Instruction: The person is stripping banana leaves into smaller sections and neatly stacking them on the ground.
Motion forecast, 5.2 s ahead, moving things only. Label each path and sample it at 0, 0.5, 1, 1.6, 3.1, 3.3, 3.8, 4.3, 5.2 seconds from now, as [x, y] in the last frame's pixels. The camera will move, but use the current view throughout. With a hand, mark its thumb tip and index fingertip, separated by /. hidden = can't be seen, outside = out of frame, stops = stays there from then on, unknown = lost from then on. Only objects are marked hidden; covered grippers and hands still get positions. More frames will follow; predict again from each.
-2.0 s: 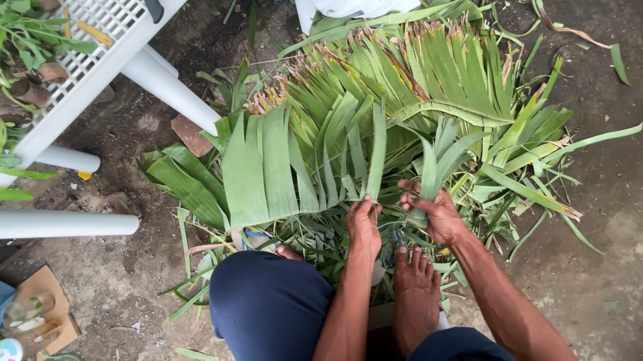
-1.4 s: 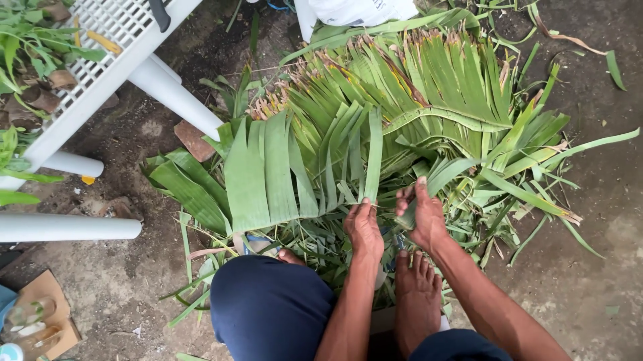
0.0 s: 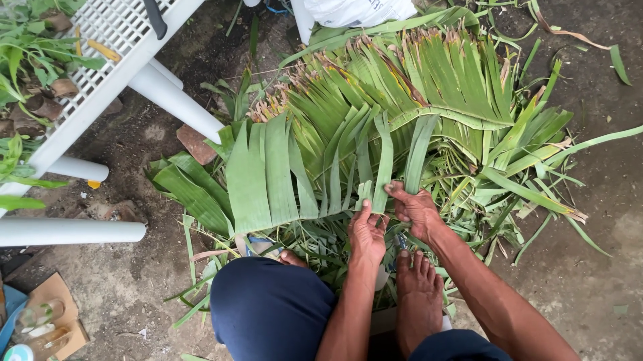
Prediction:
bundle of banana leaf strips: [418, 160] [416, 157] [403, 162] [407, 159] [601, 70] [550, 106] [420, 160] [501, 156] [378, 176]
left hand: [365, 199]/[365, 203] [371, 201]/[371, 208] [371, 202]/[370, 206] [379, 205]/[372, 203] [363, 206]/[363, 208] [362, 202]/[362, 205] [364, 199]/[368, 201] [375, 212]/[373, 216] [364, 223]/[365, 224]
right hand: [389, 192]/[394, 193] [391, 187]/[399, 188] [384, 197]/[393, 204] [388, 194]/[395, 208] [552, 67]/[551, 79] [491, 118]/[487, 129] [387, 185]/[393, 195] [464, 157]/[456, 165] [373, 205]/[377, 208]

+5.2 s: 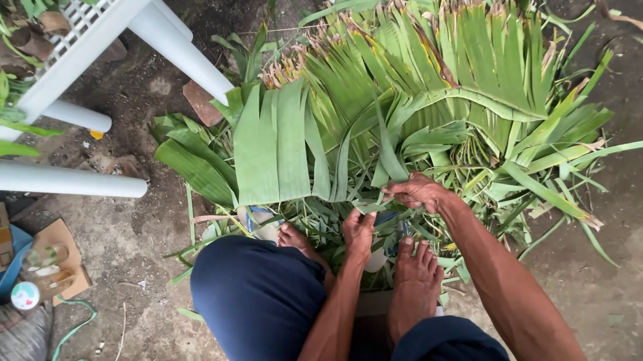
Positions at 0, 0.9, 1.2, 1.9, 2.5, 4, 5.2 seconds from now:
bundle of banana leaf strips: [397, 160] [379, 148] [373, 149] [392, 146] [402, 177] [428, 167] [424, 164]
left hand: [375, 209]/[376, 210] [361, 197]/[359, 196] [360, 201]/[359, 199] [340, 192]/[339, 191] [387, 199]/[374, 200] [388, 202]/[384, 199] [394, 207]/[392, 203]
right hand: [388, 191]/[391, 195] [379, 192]/[380, 191] [372, 197]/[377, 192] [395, 193]/[406, 190] [406, 211]/[407, 213] [401, 202]/[405, 200] [407, 202]/[410, 210]

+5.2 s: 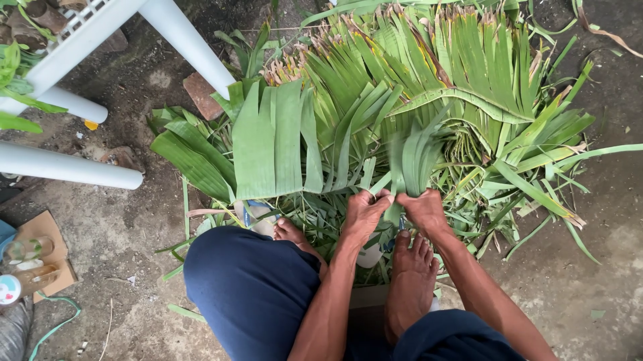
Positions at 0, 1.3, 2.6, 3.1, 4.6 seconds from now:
split pale green banana leaf: [284, 146] [287, 147] [289, 147] [294, 147] [300, 158]
bundle of banana leaf strips: [419, 160] [424, 159] [463, 156] [410, 148] [504, 158]
left hand: [391, 200]/[389, 196] [397, 203]/[395, 203] [388, 204]/[383, 223] [396, 219]/[384, 220] [357, 187]/[366, 202]
right hand: [403, 197]/[406, 205] [399, 195]/[406, 201] [434, 183]/[433, 179] [383, 182]/[387, 184] [466, 155]/[469, 166]

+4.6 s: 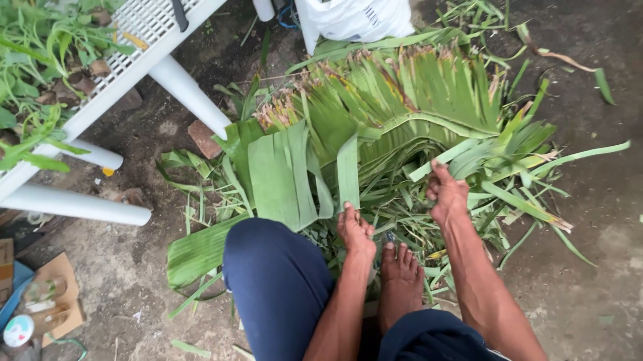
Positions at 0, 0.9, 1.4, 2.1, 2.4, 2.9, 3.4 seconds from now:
bundle of banana leaf strips: [464, 160] [392, 160] [395, 162] [427, 144] [531, 128] [406, 163] [402, 154]
left hand: [344, 200]/[353, 212] [359, 198]/[361, 205] [358, 197]/[357, 205] [358, 200]/[359, 205] [343, 204]/[348, 204] [346, 198]/[358, 198] [359, 198]/[359, 212]
right hand: [432, 161]/[436, 171] [368, 189]/[374, 192] [370, 194]/[372, 191] [404, 157]/[407, 162] [503, 114]/[499, 119] [382, 178]/[388, 186] [383, 174]/[377, 184]

